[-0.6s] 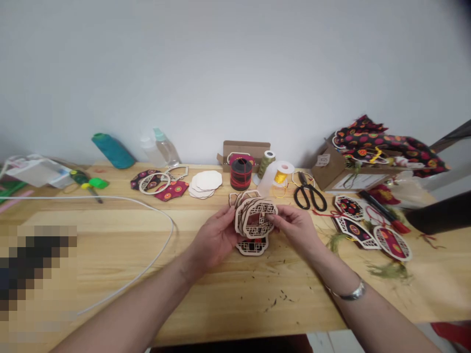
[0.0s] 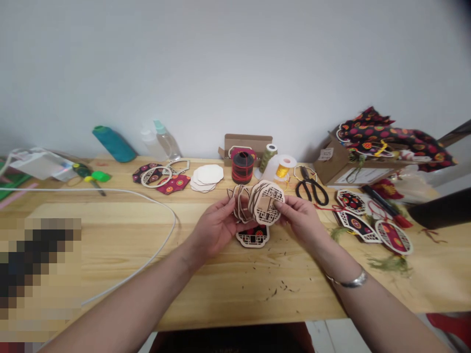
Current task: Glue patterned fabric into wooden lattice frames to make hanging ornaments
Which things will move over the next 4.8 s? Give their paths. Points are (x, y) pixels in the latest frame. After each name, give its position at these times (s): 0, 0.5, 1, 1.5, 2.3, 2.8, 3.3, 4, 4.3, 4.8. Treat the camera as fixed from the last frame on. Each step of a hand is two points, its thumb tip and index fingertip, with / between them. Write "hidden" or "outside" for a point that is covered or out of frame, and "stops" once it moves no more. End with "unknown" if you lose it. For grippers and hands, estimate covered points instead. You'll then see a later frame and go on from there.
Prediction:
left hand: (237, 199)/(246, 198) (231, 198)/(239, 208) (239, 204)/(242, 222) (240, 202)/(249, 214) (250, 208)/(253, 206) (245, 207)/(249, 204) (242, 203)/(244, 201) (247, 208)/(249, 200) (248, 211)/(250, 202) (245, 203)/(243, 199)
right hand: (274, 202)/(272, 209) (279, 200)/(277, 205) (276, 208)/(268, 203) (278, 206)/(272, 203) (277, 201)/(276, 199) (278, 199)/(275, 197) (278, 199)/(276, 197) (275, 203)/(273, 198) (273, 206)/(273, 199) (276, 203)/(274, 195)

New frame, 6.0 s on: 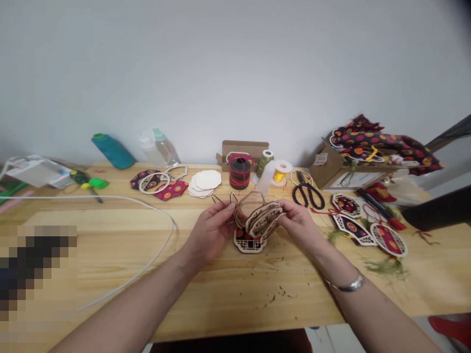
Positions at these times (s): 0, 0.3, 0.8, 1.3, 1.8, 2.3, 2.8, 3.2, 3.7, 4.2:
left hand: (238, 205)/(240, 206) (242, 211)/(244, 208) (240, 207)/(243, 205) (244, 216)/(251, 216) (243, 215)/(256, 215) (236, 216)/(245, 232) (246, 223)/(250, 235) (255, 224)/(257, 213) stops
right hand: (271, 216)/(267, 213) (270, 218)/(265, 215) (271, 213)/(267, 210) (269, 212)/(265, 199) (267, 218)/(262, 216) (274, 215)/(263, 204) (272, 214)/(266, 209) (272, 208)/(268, 200) (268, 215)/(261, 202) (275, 205)/(268, 213)

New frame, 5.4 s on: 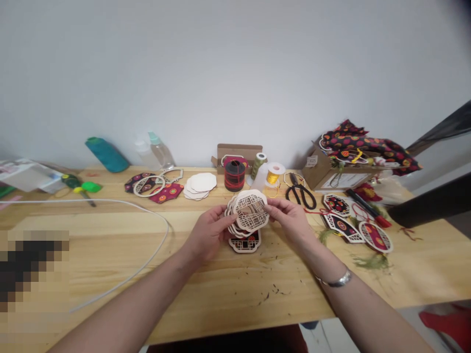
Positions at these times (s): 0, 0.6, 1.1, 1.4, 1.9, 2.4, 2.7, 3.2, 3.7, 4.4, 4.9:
stack of wooden lattice frames: (248, 211) (250, 211) (250, 215) (250, 216) (259, 202) (249, 213) (251, 214) stops
left hand: (241, 215)/(241, 208) (241, 214)/(241, 208) (243, 216)/(244, 209) (243, 217)/(244, 210) (232, 206)/(232, 206) (239, 210)/(241, 206) (244, 218)/(245, 207) (246, 222)/(248, 215) (241, 215)/(245, 209) (242, 218)/(247, 211) (241, 215)/(246, 207)
right hand: (264, 207)/(263, 202) (266, 204)/(267, 209) (264, 207)/(266, 212) (263, 207)/(259, 210) (280, 195)/(279, 200) (263, 208)/(262, 212) (262, 209)/(262, 214) (260, 211)/(260, 215) (262, 208)/(261, 205) (250, 246)/(257, 195) (251, 241)/(258, 194)

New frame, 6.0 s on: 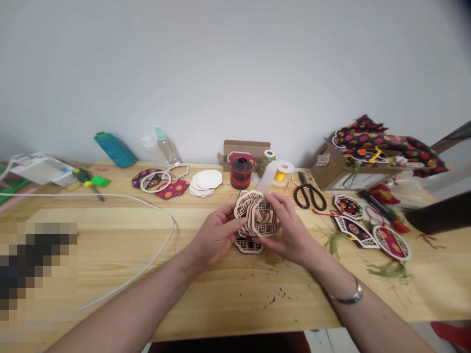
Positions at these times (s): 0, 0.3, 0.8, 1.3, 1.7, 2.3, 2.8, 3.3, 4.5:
stack of wooden lattice frames: (258, 214) (260, 215) (260, 221) (258, 221) (258, 222) (256, 221) (251, 219) (258, 224) (202, 173)
left hand: (250, 219)/(251, 206) (245, 212)/(253, 204) (248, 215)/(255, 212) (249, 218)/(257, 211) (251, 224)/(258, 214) (255, 232)/(258, 216) (255, 227)/(259, 211) (251, 225)/(257, 216) (201, 170)/(196, 172)
right hand: (255, 236)/(263, 194) (258, 234)/(267, 189) (259, 239)/(263, 195) (257, 238)/(262, 195) (256, 238)/(260, 198) (254, 236)/(259, 201) (255, 234)/(258, 207) (271, 228)/(262, 205) (271, 212)/(263, 205)

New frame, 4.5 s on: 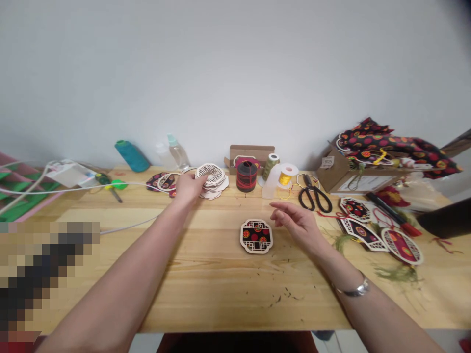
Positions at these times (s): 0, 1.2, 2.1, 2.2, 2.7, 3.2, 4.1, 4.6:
left hand: (210, 173)/(205, 175) (235, 202)/(240, 198) (255, 251)/(255, 208) (254, 250)/(255, 208) (254, 250)/(254, 211) (252, 248)/(256, 209) (255, 251)/(254, 208) (251, 252)/(253, 207)
right hand: (276, 213)/(269, 207) (274, 216)/(267, 207) (267, 250)/(258, 207) (268, 249)/(257, 206) (266, 249)/(256, 211) (267, 250)/(255, 209) (268, 257)/(258, 206) (268, 255)/(258, 207)

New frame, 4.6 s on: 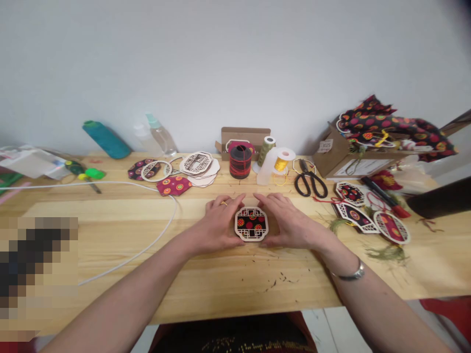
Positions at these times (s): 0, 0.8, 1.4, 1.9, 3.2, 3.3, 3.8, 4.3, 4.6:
left hand: (245, 241)/(247, 195) (248, 239)/(249, 196) (249, 240)/(248, 196) (249, 240)/(249, 197) (236, 205)/(231, 197) (237, 204)/(230, 198) (236, 204)/(230, 198) (237, 203)/(231, 196) (238, 205)/(235, 192)
right hand: (263, 243)/(252, 195) (260, 238)/(248, 198) (260, 238)/(248, 200) (260, 241)/(248, 202) (259, 242)/(249, 198) (259, 242)/(249, 198) (258, 240)/(249, 197) (259, 239)/(253, 190) (259, 236)/(259, 185)

